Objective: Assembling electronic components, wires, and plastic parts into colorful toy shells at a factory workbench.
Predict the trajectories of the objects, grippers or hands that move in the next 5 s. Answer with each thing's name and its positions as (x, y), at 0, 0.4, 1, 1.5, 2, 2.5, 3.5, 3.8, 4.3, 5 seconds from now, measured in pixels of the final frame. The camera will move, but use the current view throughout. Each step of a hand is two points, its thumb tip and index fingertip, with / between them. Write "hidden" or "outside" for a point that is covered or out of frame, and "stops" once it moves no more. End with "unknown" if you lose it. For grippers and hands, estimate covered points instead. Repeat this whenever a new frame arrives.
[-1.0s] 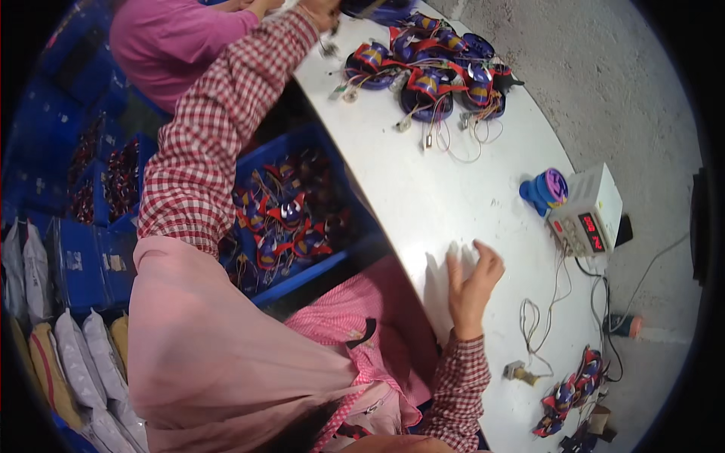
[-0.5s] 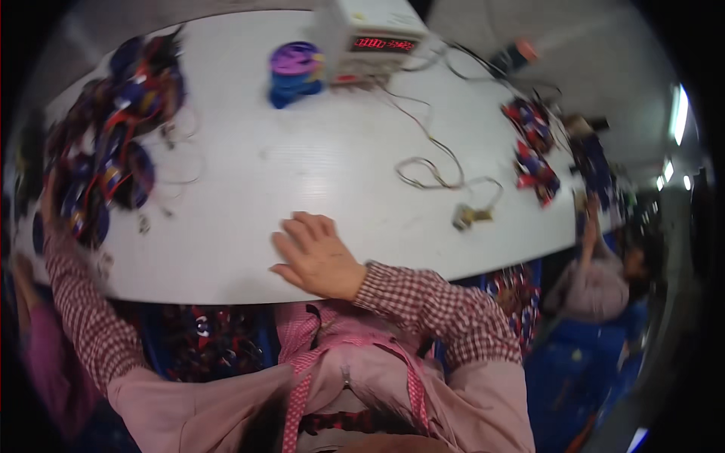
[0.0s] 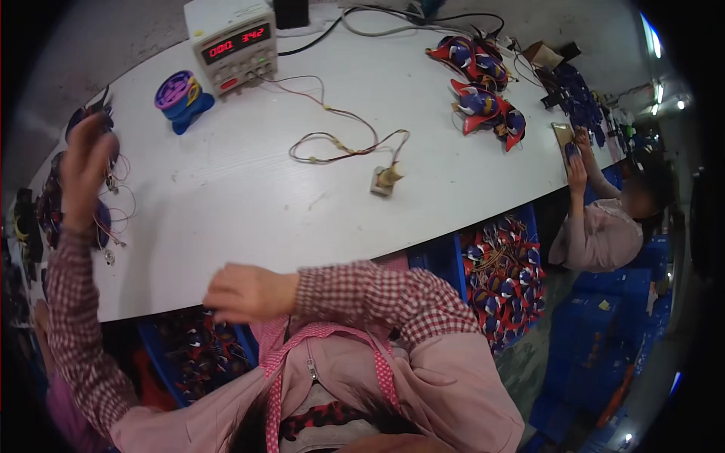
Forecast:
purple toy figure shell with red cape: (476, 102) (467, 102) (420, 47) (506, 21) (334, 84) (186, 202) (169, 240) stops
round blue plastic toy base: hidden hidden (448, 122) (558, 136) (535, 193) (324, 205) (323, 218) stops
beige wired battery test plug: (386, 180) (386, 180) (386, 180) (386, 180) (386, 180) (386, 180) (331, 212) (330, 223) (331, 212) (331, 212)
small circuit boards with wire harness and speaker: hidden hidden (454, 108) (562, 174) outside (229, 311) (241, 320) (241, 320) (241, 320) (251, 290)
left hand: (101, 146)/(93, 126) (466, 130)/(467, 83) (407, 61)/(430, 28) (514, 42)/(500, 18) unknown
right hand: (229, 318)/(211, 296) (488, 133)/(485, 132) (475, 121)/(472, 117) (566, 154)/(561, 160) (562, 206)/(556, 206) (351, 199)/(350, 202) (332, 218)/(333, 206) (325, 232)/(326, 220) (345, 227)/(352, 217) (279, 299)/(282, 283)

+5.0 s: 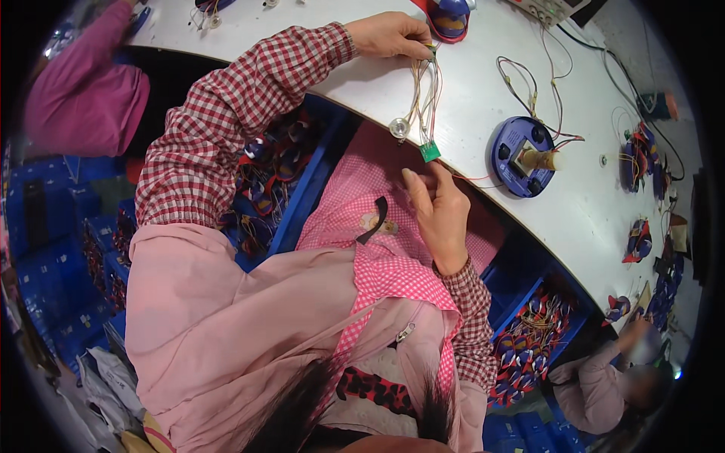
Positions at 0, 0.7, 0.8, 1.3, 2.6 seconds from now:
small circuit boards with wire harness and speaker: (424, 136) (415, 132) (412, 129) (408, 122) (394, 121)
left hand: (431, 55)/(426, 52) (401, 140)/(406, 116) (399, 138)/(404, 115) (398, 123)/(404, 102) (384, 127)/(385, 130)
right hand: (412, 176)/(426, 167) (414, 154)/(425, 148) (412, 153)/(424, 144) (409, 146)/(417, 134) (397, 148)/(403, 137)

